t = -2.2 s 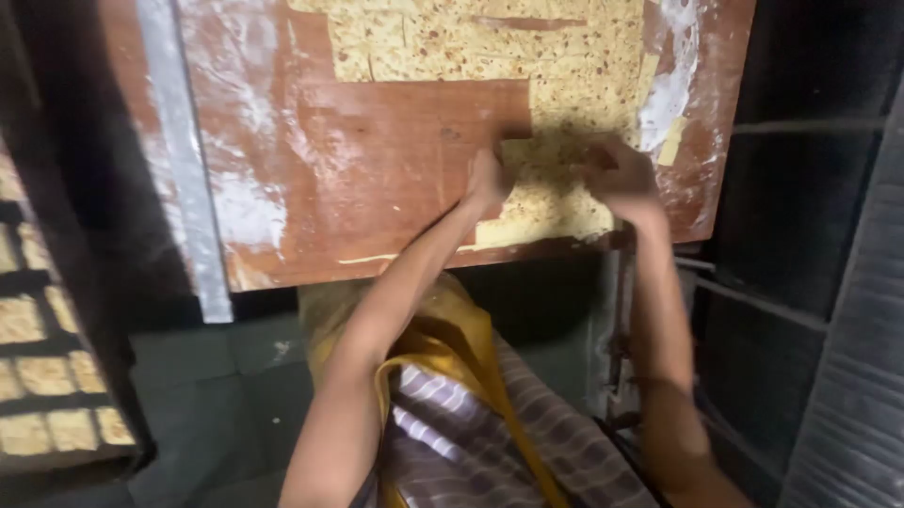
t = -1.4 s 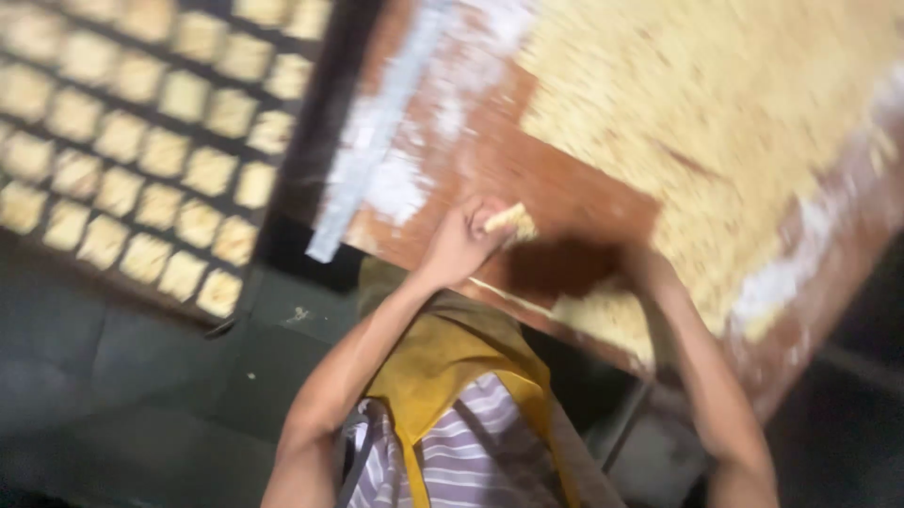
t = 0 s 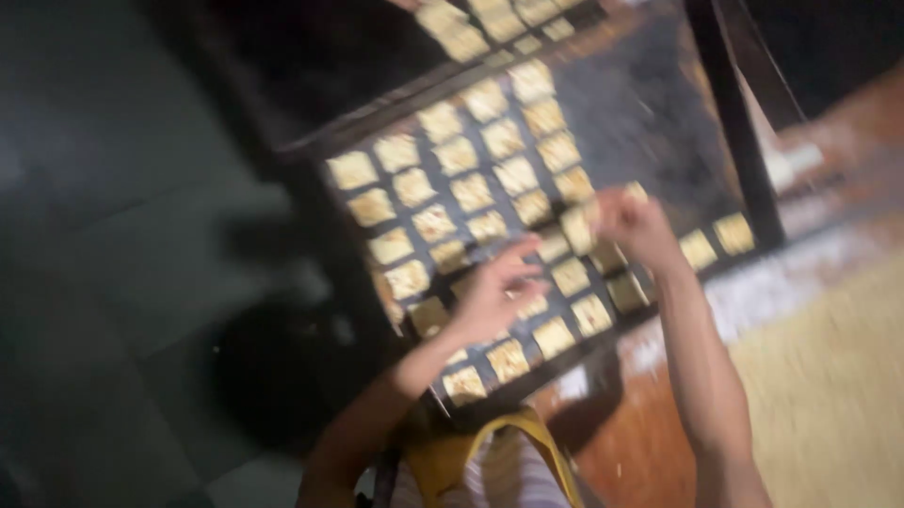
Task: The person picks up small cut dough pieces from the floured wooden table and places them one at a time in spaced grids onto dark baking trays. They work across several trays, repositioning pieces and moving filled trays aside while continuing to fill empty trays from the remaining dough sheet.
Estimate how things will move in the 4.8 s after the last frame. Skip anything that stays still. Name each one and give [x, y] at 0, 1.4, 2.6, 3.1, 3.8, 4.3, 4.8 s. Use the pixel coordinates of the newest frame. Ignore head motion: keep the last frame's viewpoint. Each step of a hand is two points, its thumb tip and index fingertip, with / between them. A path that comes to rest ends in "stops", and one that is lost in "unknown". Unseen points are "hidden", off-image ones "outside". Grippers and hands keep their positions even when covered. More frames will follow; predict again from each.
speckled dough square: [579, 226] hidden hidden hidden [620, 163] stops
pale dough square: hidden hidden outside outside [652, 215] [601, 128] [608, 127]
speckled dough square: hidden hidden outside [660, 499] [537, 276] [486, 226] [587, 102]
left hand: [541, 289]/[542, 248] outside outside [655, 500]/[664, 495] [541, 294]/[532, 266] [490, 242]/[483, 218] [499, 258]/[497, 215]
right hand: [592, 226]/[592, 210] outside outside outside [647, 214]/[653, 203] [599, 123]/[622, 102] [592, 94]/[596, 91]

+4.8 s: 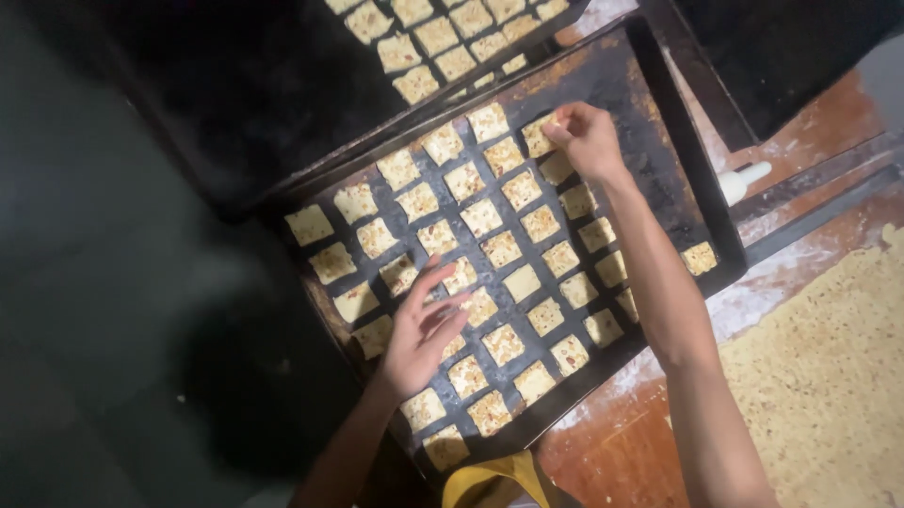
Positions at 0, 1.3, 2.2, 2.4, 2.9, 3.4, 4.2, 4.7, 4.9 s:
speckled dough square: [540, 135] hidden hidden hidden hidden [551, 118] stops
pale dough square: hidden outside outside outside [727, 422] [542, 78] stops
speckled dough square: hidden hidden outside outside [670, 499] [447, 363] [514, 302] [659, 236] [650, 237]
left hand: [462, 316]/[457, 269] outside outside outside [672, 507]/[668, 483] [453, 374]/[448, 346] [526, 331]/[518, 284] [523, 385]/[510, 370] [502, 407]/[493, 350]
right hand: [544, 129]/[548, 124] outside outside outside [721, 430]/[742, 414] [540, 83]/[565, 69] [529, 302]/[509, 273] [652, 240]/[678, 212] [648, 249]/[664, 223]

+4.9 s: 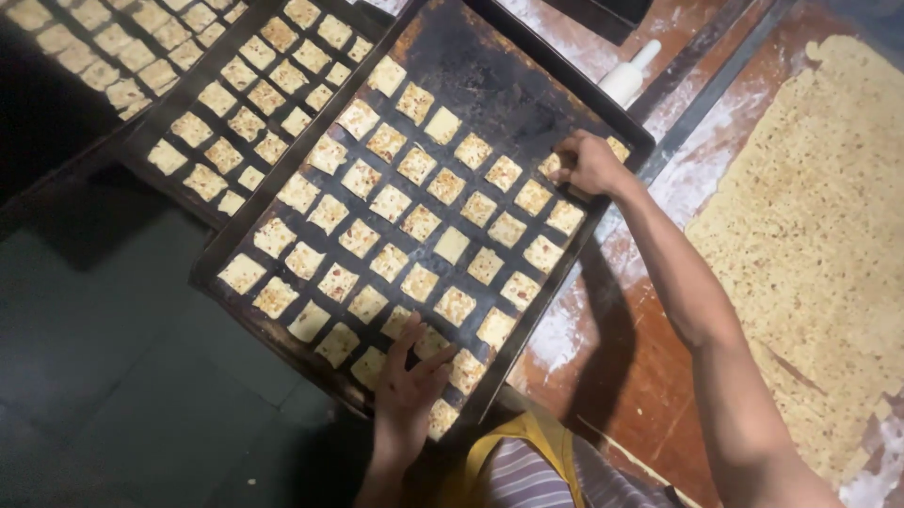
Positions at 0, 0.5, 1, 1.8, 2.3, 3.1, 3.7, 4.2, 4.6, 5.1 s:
speckled dough square: hidden hidden hidden [737, 480] [602, 228] [513, 148] [519, 143] stops
speckled dough square: hidden hidden hidden [734, 407] [511, 366] [423, 276] [483, 115] [491, 120] stops
left hand: [443, 371]/[419, 325] [617, 412]/[620, 382] [756, 443]/[750, 443] [737, 420]/[726, 401] [520, 380]/[514, 356] [430, 289]/[421, 262] [402, 329]/[380, 286] [446, 389]/[431, 341] [678, 434]/[684, 407] [755, 430]/[744, 415]
right hand: [552, 178]/[557, 149] [650, 331]/[656, 315] outside [756, 449]/[745, 453] [612, 242]/[623, 224] [498, 159]/[513, 141] [479, 121]/[495, 108] [537, 166]/[545, 146] [667, 438]/[665, 427] outside/[737, 485]

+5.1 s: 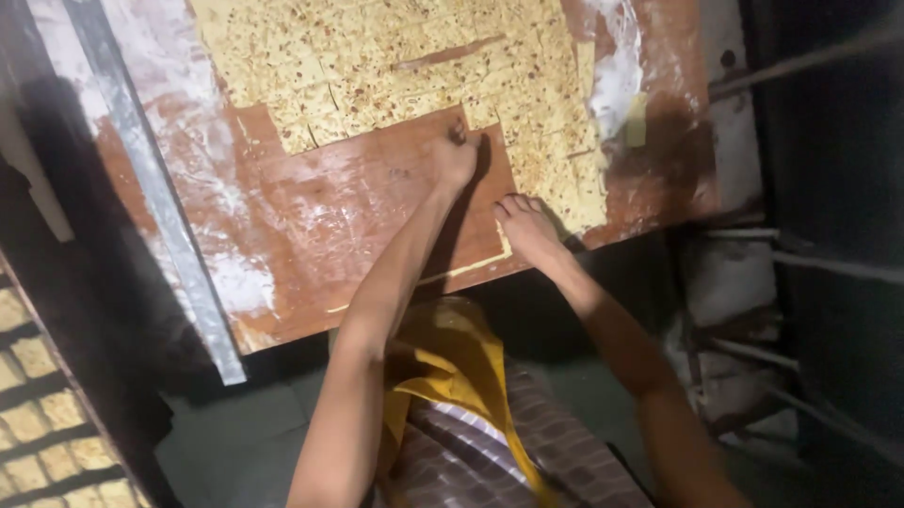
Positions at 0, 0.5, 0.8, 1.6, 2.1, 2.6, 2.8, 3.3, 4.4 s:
speckled dough square: hidden [515, 212] [403, 212] outside outside stops
speckled dough square: hidden [468, 126] [310, 229] outside outside outside stops
left hand: [478, 134]/[465, 128] [481, 129]/[472, 116] [308, 245]/[302, 226] outside outside outside outside [140, 395]/[129, 369] [95, 355]/[74, 317]
right hand: [508, 224]/[495, 202] [501, 220]/[502, 206] [405, 214]/[395, 189] outside outside outside outside [410, 225]/[409, 201] [217, 308]/[204, 285]

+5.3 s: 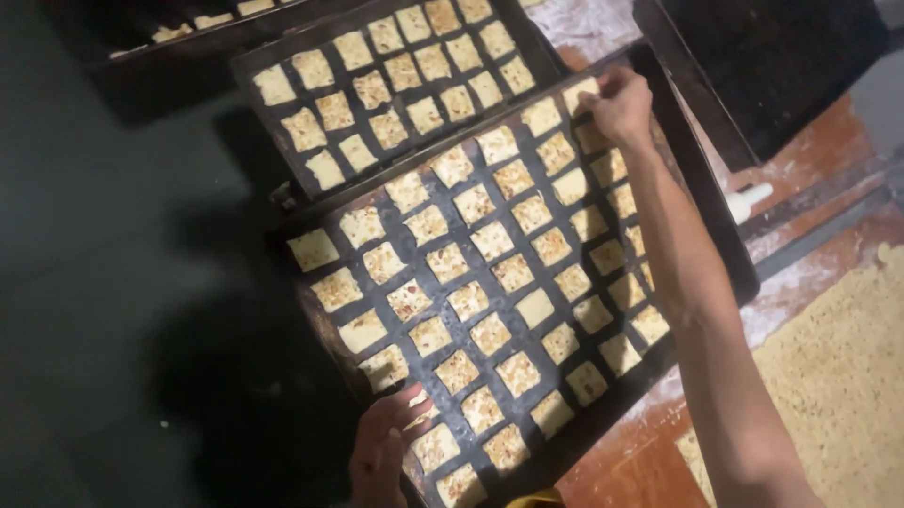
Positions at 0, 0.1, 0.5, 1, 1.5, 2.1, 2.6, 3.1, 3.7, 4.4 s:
pale dough square: [581, 96] [578, 97] [564, 75] stops
speckled dough square: hidden hidden hidden hidden hidden hidden hidden [731, 405] [676, 230] [677, 232]
speckled dough square: hidden hidden hidden hidden outside outside outside [581, 450] [457, 376] [515, 334]
left hand: [396, 431]/[398, 398] [402, 428]/[402, 395] [500, 465]/[504, 418] outside outside outside outside [633, 500]/[626, 474] [485, 383]/[487, 360] unknown
right hand: [580, 94]/[597, 84] [585, 97]/[609, 82] [696, 355]/[713, 344] outside outside outside outside [752, 425]/[761, 409] [684, 226]/[692, 224] [572, 341]/[560, 303]

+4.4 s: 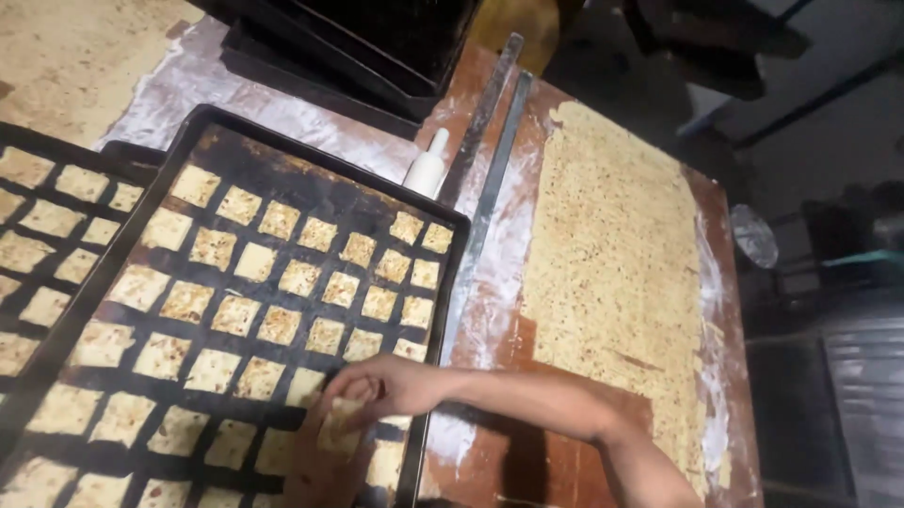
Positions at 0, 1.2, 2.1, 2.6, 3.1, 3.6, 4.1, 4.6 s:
speckled dough square: [340, 423] [379, 211] [379, 211] [379, 211] [379, 211] [379, 211] hidden hidden
speckled dough square: hidden hidden hidden hidden hidden [623, 402] [404, 229] [351, 209]
speckled dough square: hidden hidden hidden [673, 471] [640, 484] outside outside [297, 489]
right hand: [352, 417]/[326, 389] [427, 260]/[430, 226] outside outside [655, 454]/[654, 450] [627, 405]/[620, 396] [404, 228]/[408, 213] [352, 205]/[344, 178]

